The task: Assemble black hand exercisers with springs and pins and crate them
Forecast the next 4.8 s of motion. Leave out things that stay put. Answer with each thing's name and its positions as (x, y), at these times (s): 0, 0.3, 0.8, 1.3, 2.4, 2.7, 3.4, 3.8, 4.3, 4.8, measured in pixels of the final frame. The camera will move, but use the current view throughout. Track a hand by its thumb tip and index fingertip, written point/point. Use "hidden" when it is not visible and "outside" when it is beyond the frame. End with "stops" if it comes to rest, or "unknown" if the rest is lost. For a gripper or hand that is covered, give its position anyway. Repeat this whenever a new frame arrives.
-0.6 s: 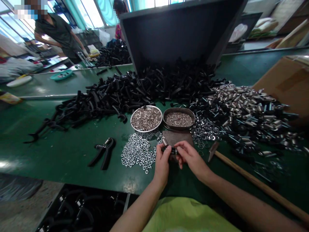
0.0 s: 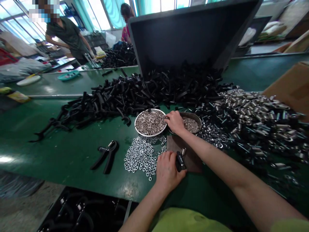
wooden-handled hammer: (266, 194) (266, 194) (266, 194) (266, 194) (266, 194) (266, 194) (266, 194) (252, 181) (237, 167) (217, 172)
left hand: (184, 171)/(179, 157) (186, 171)/(178, 156) (185, 170)/(179, 156) (183, 169)/(178, 159) (187, 166)/(179, 149) (173, 148)/(176, 149) (189, 164)/(184, 148) (189, 172)/(184, 154) (188, 171)/(183, 156) (188, 172)/(182, 156)
right hand: (165, 119)/(165, 120) (163, 118)/(163, 119) (176, 138)/(174, 139) (178, 158)/(176, 159) (189, 125)/(187, 125) (190, 146)/(190, 146) (188, 153)/(184, 153) (213, 161)/(210, 154) (228, 167)/(217, 156) (212, 167)/(203, 158)

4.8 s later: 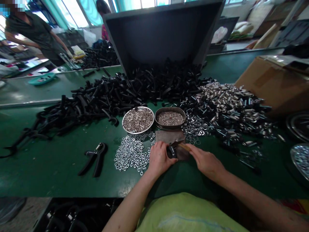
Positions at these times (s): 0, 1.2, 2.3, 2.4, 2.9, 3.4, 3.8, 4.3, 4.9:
black exerciser handle with spring: (170, 151) (181, 159) (178, 166) (179, 166) (177, 164) (175, 162) (176, 165) (173, 160) (173, 160)
black hooked exerciser handle: hidden hidden (165, 162) (165, 160) (163, 157) (160, 157) (164, 161) (161, 157) (161, 157)
wooden-handled hammer: (196, 154) (245, 169) stops
black adjusting knob with screw: (174, 155) hidden (191, 163) (192, 164) (187, 158) (183, 155) (180, 154) (178, 152) (178, 152)
left hand: (175, 160)/(169, 147) (113, 116)/(118, 116) (186, 168)/(170, 151) (187, 171)/(170, 153) (182, 163)/(167, 147) (176, 163)/(162, 139) (178, 168)/(167, 144) (140, 127)/(140, 124) (140, 123)/(140, 122)
right hand: (194, 152)/(187, 146) (178, 147)/(176, 147) (179, 155)/(177, 159) (179, 157)/(178, 161) (176, 155)/(174, 157) (166, 150)/(167, 153) (168, 151)/(169, 153) (154, 126)/(155, 128) (146, 120)/(145, 118)

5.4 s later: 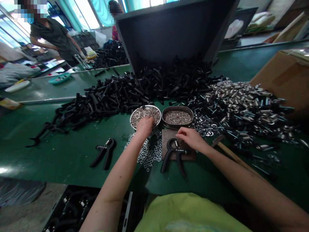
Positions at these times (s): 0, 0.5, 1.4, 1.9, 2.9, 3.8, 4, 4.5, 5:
black exerciser handle with spring: (179, 160) (179, 160) (180, 160) (179, 159) (165, 150) (166, 149) (166, 149) (166, 149) (169, 147)
black hooked exerciser handle: (168, 155) (168, 155) (170, 144) (170, 147) (177, 154) stops
wooden-handled hammer: (242, 164) (242, 164) (227, 149) (216, 163) (218, 143) stops
black adjusting knob with screw: (184, 152) (185, 152) (187, 152) (180, 148) (167, 140) hidden hidden hidden hidden
left hand: (150, 123)/(153, 123) (150, 124)/(152, 123) (175, 151)/(176, 151) (171, 157)/(172, 147) (181, 165)/(178, 152) (179, 119)/(178, 118) (178, 118)/(178, 118) (174, 134)/(174, 135) (176, 147)/(174, 148)
right hand: (176, 134)/(178, 137) (174, 138)/(175, 140) (218, 144)/(214, 141) (195, 156)/(187, 147) (184, 120)/(184, 121) (184, 115)/(183, 115) (184, 116)/(182, 115) (182, 117)/(181, 118) (182, 132)/(182, 132)

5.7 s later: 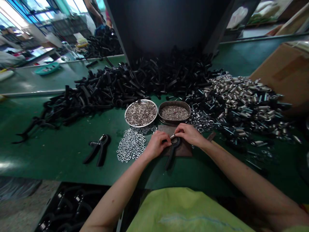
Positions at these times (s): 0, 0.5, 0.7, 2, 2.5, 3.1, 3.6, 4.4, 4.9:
black exerciser handle with spring: (165, 142) (164, 144) (165, 142) (163, 140) (163, 140) (163, 141) (164, 140) (96, 148) (91, 148)
black hooked exerciser handle: (173, 151) (173, 151) (173, 151) (173, 150) (174, 149) (174, 151) (175, 149) (103, 147) (102, 145)
wooden-handled hammer: (220, 147) (220, 147) (220, 147) (215, 141) (197, 146) (196, 157) (200, 144) (240, 164) (258, 180)
black adjusting knob with screw: hidden hidden hidden (161, 136) (160, 138) (160, 138) (161, 137) (113, 145) (84, 150)
left hand: (171, 143)/(171, 145) (169, 138)/(169, 139) (170, 143)/(170, 142) (165, 149)/(171, 141) (165, 149)/(171, 141) (164, 149)/(164, 147) (164, 149)/(165, 147) (91, 145)/(90, 144) (158, 95)/(161, 89)
right hand: (176, 134)/(175, 135) (176, 135)/(175, 135) (177, 133)/(175, 132) (209, 143)/(202, 130) (194, 143)/(186, 132) (194, 153)/(182, 141) (195, 142)/(187, 130) (222, 156)/(220, 149) (208, 136)/(201, 134)

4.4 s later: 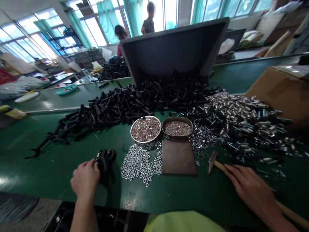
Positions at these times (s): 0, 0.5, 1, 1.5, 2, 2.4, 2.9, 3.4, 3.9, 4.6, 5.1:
wooden-handled hammer: (246, 184) (252, 191) stops
black adjusting knob with screw: (118, 161) (90, 166) stops
black exerciser handle: hidden hidden (162, 107) (124, 136) (143, 150) (145, 154) (160, 176) (177, 183) (181, 177) (178, 176) (183, 177)
silver coil spring: hidden hidden hidden hidden (201, 147) (189, 165) (182, 173) (187, 166) (188, 168) (181, 162) (185, 160)
left hand: (98, 161)/(97, 160) (161, 111)/(163, 106) (161, 110)/(160, 107) (125, 134)/(124, 133) (145, 152)/(145, 152) (155, 155)/(155, 151) (178, 179)/(178, 175) (188, 178)/(184, 177) (193, 182)/(188, 178) (183, 169)/(183, 175) (185, 166)/(187, 176)
right hand: (229, 175)/(226, 166) (211, 152)/(205, 150) (231, 119)/(225, 118) (226, 115)/(225, 115) (200, 147)/(201, 142) (186, 166)/(186, 164) (181, 173)/(179, 169) (185, 168)/(184, 162) (186, 170)/(185, 166) (197, 149)/(197, 150) (185, 167)/(185, 166)

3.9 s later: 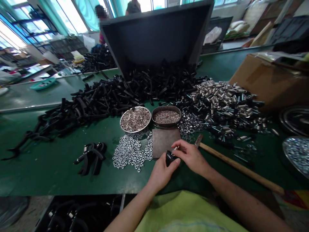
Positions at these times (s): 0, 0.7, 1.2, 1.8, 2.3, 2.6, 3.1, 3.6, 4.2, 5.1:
black exerciser handle: (169, 159) (166, 157) (171, 158) (163, 160) (160, 158) (160, 156) (156, 155) (153, 147) (162, 150) (162, 151)
silver coil spring: (175, 150) (169, 145) (172, 143) (166, 145) (153, 143) (155, 142) (151, 141) (155, 135) (165, 141) (166, 141)
black adjusting knob with screw: hidden hidden hidden hidden (172, 145) (165, 150) (162, 150) (163, 147) (166, 155) (165, 154)
left hand: (179, 161)/(176, 159) (170, 151)/(171, 157) (172, 147)/(174, 157) (157, 144)/(169, 154) (157, 145)/(159, 149) (158, 146)/(160, 150) (155, 146)/(157, 149) (160, 144)/(152, 142) (169, 159)/(162, 145) (170, 158)/(163, 147)
right hand: (173, 151)/(172, 149) (184, 133)/(184, 133) (172, 149)/(173, 148) (204, 110)/(202, 108) (174, 146)/(170, 144) (164, 147)/(165, 150) (163, 150)/(160, 145) (162, 142)/(160, 145) (139, 119)/(139, 120) (161, 140)/(162, 143)

